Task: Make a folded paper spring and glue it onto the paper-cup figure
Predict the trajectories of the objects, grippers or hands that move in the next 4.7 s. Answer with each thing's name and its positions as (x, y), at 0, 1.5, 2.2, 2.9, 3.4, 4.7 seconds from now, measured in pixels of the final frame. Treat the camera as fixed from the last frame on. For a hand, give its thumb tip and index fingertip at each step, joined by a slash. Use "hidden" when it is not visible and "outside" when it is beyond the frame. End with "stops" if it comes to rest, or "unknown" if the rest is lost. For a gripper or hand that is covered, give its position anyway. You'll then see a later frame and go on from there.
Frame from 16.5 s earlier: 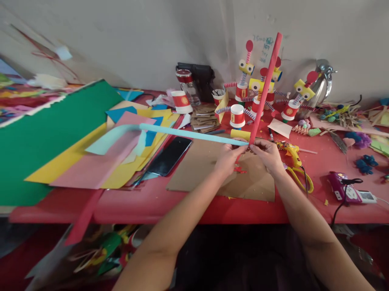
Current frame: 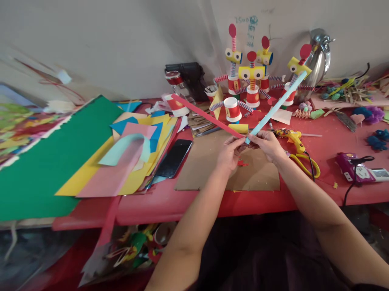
light blue paper strip: (277, 107) (254, 83) (252, 77) (235, 77) (228, 87) (217, 80)
red paper strip: (209, 117) (202, 135) (184, 163) (296, 164) (299, 131) (285, 120)
right hand: (244, 135)/(246, 141) (247, 137)/(247, 138) (246, 139)/(248, 139) (242, 143)/(239, 140) (245, 135)/(246, 137) (247, 137)/(250, 136)

